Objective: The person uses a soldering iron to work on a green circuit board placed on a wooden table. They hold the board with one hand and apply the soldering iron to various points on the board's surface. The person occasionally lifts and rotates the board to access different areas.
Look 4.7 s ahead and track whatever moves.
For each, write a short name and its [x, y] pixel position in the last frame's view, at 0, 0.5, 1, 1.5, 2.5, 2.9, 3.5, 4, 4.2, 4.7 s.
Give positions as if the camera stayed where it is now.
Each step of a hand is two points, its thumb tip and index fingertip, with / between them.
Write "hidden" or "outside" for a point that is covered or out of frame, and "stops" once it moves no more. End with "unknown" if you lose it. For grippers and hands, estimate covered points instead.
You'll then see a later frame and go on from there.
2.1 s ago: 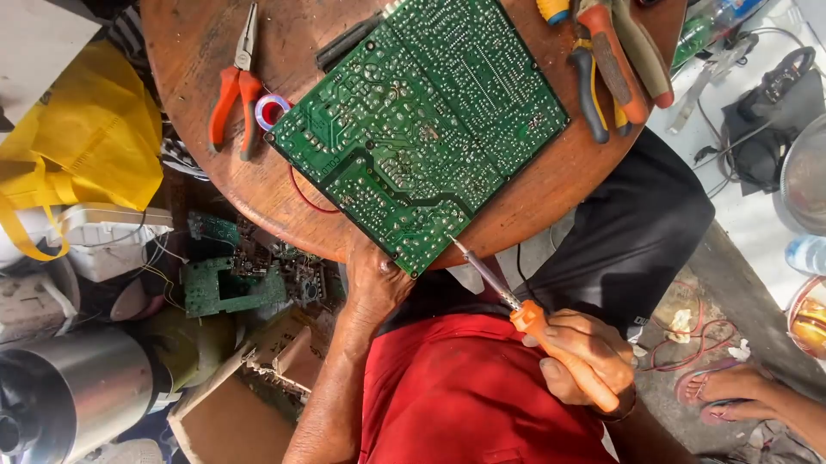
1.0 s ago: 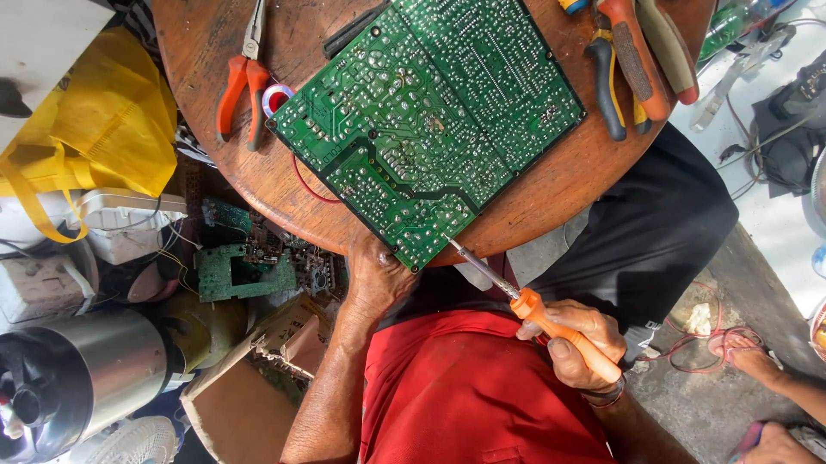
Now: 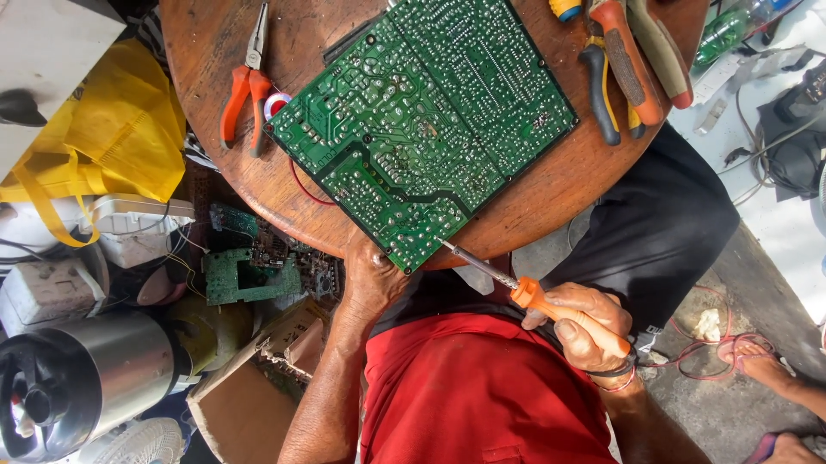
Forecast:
orange-handled soldering iron: [533, 298] [527, 313] [511, 321] [509, 322] [529, 307] [517, 314] [512, 314] [513, 309] [514, 302] [521, 310]
left hand: [441, 225]/[413, 231] [417, 231]/[418, 226] stops
right hand: [557, 323]/[544, 300] [546, 347]/[541, 321] [518, 353]/[520, 331] [515, 354]/[518, 336] [554, 338]/[554, 315] [538, 348]/[537, 323] [531, 346]/[528, 324] [536, 335]/[532, 312] [540, 329]/[532, 305] [545, 340]/[527, 312]

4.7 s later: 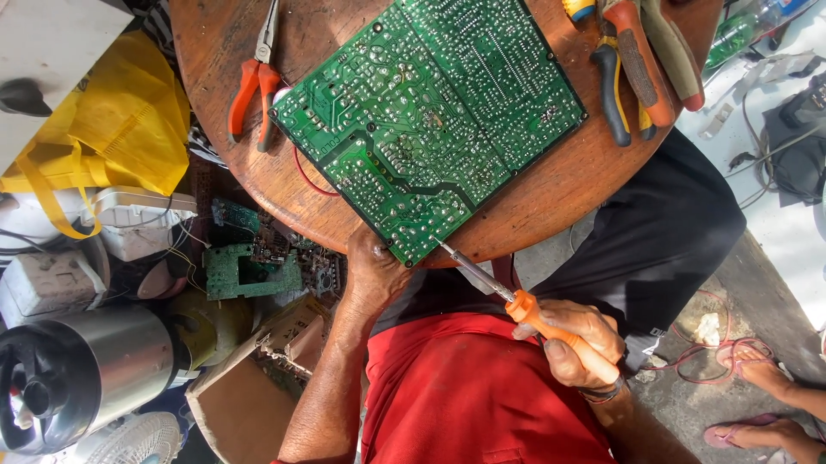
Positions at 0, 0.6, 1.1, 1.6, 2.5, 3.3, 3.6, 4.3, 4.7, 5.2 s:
orange-handled soldering iron: [527, 311] [508, 321] [510, 320] [511, 320] [541, 318] [541, 311] [536, 311] [526, 303] stops
left hand: [419, 227]/[419, 229] [422, 224]/[420, 231] [420, 230]/[417, 228] [430, 242]/[373, 230] [415, 212]/[389, 176] [408, 218]/[398, 178] [415, 219]/[400, 183] stops
right hand: [551, 341]/[533, 313] [518, 355]/[523, 334] [523, 352]/[524, 331] [526, 355]/[525, 328] [561, 354]/[563, 331] [559, 342]/[558, 317] [555, 347]/[557, 320] [542, 337]/[543, 312] stops

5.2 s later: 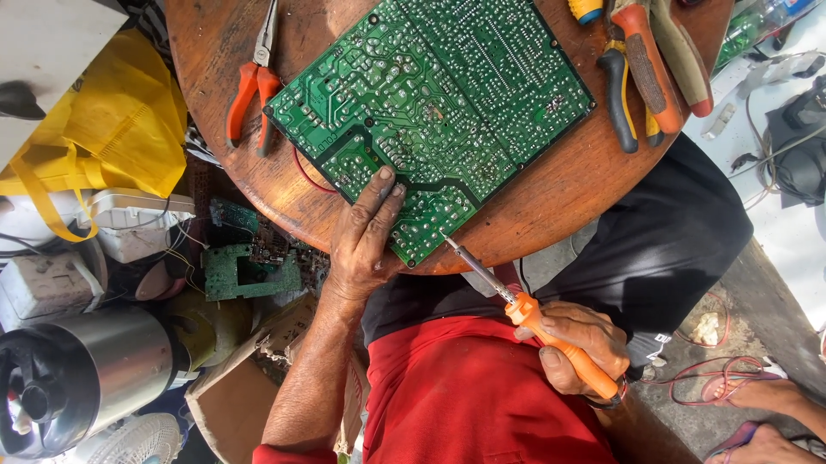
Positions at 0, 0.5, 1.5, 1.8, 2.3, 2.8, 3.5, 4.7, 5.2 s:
orange-handled soldering iron: [528, 314] [517, 319] [525, 315] [528, 308] [524, 317] [529, 314] [523, 297] [531, 291] [507, 311]
right hand: [547, 347]/[545, 323] [525, 351]/[528, 333] [546, 348]/[545, 324] [554, 336]/[551, 313] [541, 346]/[541, 323] [545, 350]/[547, 328] [544, 330]/[540, 305] [562, 317]/[553, 294] [517, 352]/[522, 325]

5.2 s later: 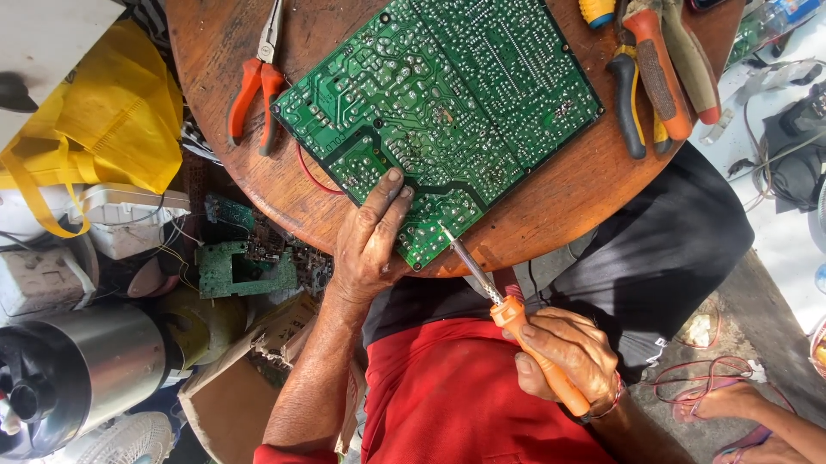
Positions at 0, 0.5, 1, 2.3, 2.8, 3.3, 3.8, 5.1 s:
large green circuit board: [436, 120] [437, 120] [437, 120] [437, 120] [437, 120] [437, 119] [436, 119] [449, 138]
orange-handled soldering iron: [512, 317] [517, 319] [510, 322] [519, 315] [516, 316] [517, 320] [515, 320] [753, 46]
left hand: [421, 228]/[404, 193] [425, 228]/[404, 191] [423, 227]/[404, 192] [423, 227]/[404, 192] [423, 228]/[405, 191] [421, 226]/[405, 191] [420, 225]/[403, 190] [379, 254]/[322, 204]
right hand: [522, 358]/[527, 331] [524, 362]/[533, 339] [521, 361]/[523, 338] [541, 347]/[539, 325] [534, 351]/[535, 329] [527, 359]/[532, 334] [527, 358]/[528, 330] [618, 170]/[717, 111]

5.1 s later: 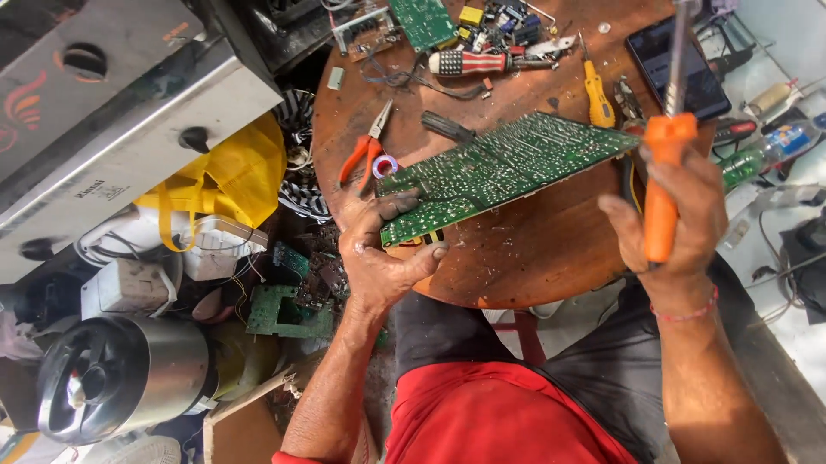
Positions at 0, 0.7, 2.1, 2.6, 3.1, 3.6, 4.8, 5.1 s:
large green circuit board: [497, 174] [470, 153] [474, 170] [458, 155] [454, 150] [460, 170] [490, 213] [488, 207]
orange-handled soldering iron: [670, 135] [602, 67] [620, 106] [612, 64] [612, 55] [640, 115] [635, 229] [627, 232]
left hand: [444, 241]/[412, 208] [388, 218]/[336, 202] [405, 224]/[391, 215] [408, 203]/[383, 197] [416, 199]/[385, 197] [411, 225]/[381, 212] [456, 302]/[461, 295] [453, 295]/[457, 289]
right hand: [604, 205]/[657, 169] [577, 121]/[606, 96] [591, 156]/[632, 129] [589, 115]/[631, 85] [591, 104]/[632, 76] [615, 166]/[667, 140] [607, 262]/[643, 257] [599, 264]/[625, 256]

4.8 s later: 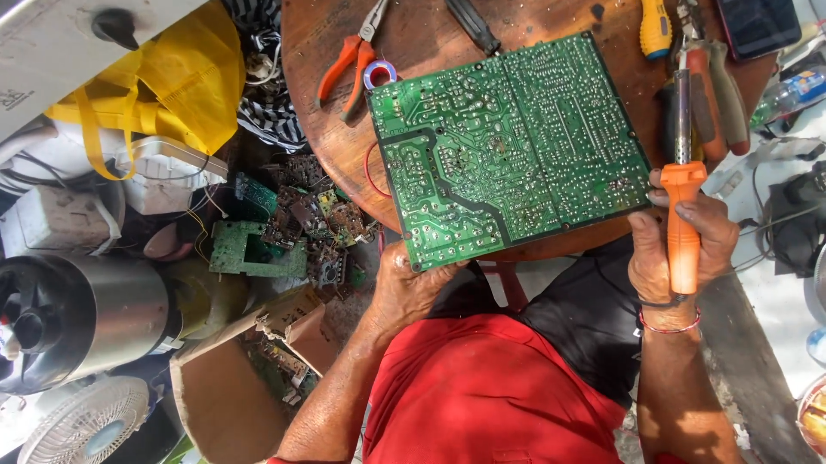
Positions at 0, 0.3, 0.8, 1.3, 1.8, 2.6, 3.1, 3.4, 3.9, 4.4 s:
large green circuit board: [508, 150] [505, 142] [505, 128] [504, 135] [507, 135] [507, 132] stops
orange-handled soldering iron: [683, 178] [668, 181] [551, 322] [538, 322] [536, 319] [532, 313] stops
left hand: [460, 257]/[466, 247] [457, 248]/[460, 241] [452, 227]/[459, 228] [445, 234]/[438, 208] [447, 226]/[444, 222] [450, 227]/[449, 213] [452, 224]/[450, 216] [453, 221]/[453, 216] [450, 226]/[451, 209] [449, 220]/[447, 216]
right hand: [639, 216]/[687, 212] [625, 216]/[663, 210] [564, 369]/[568, 337] [548, 363]/[550, 333] [546, 358]/[549, 330] [539, 349]/[541, 325] stops

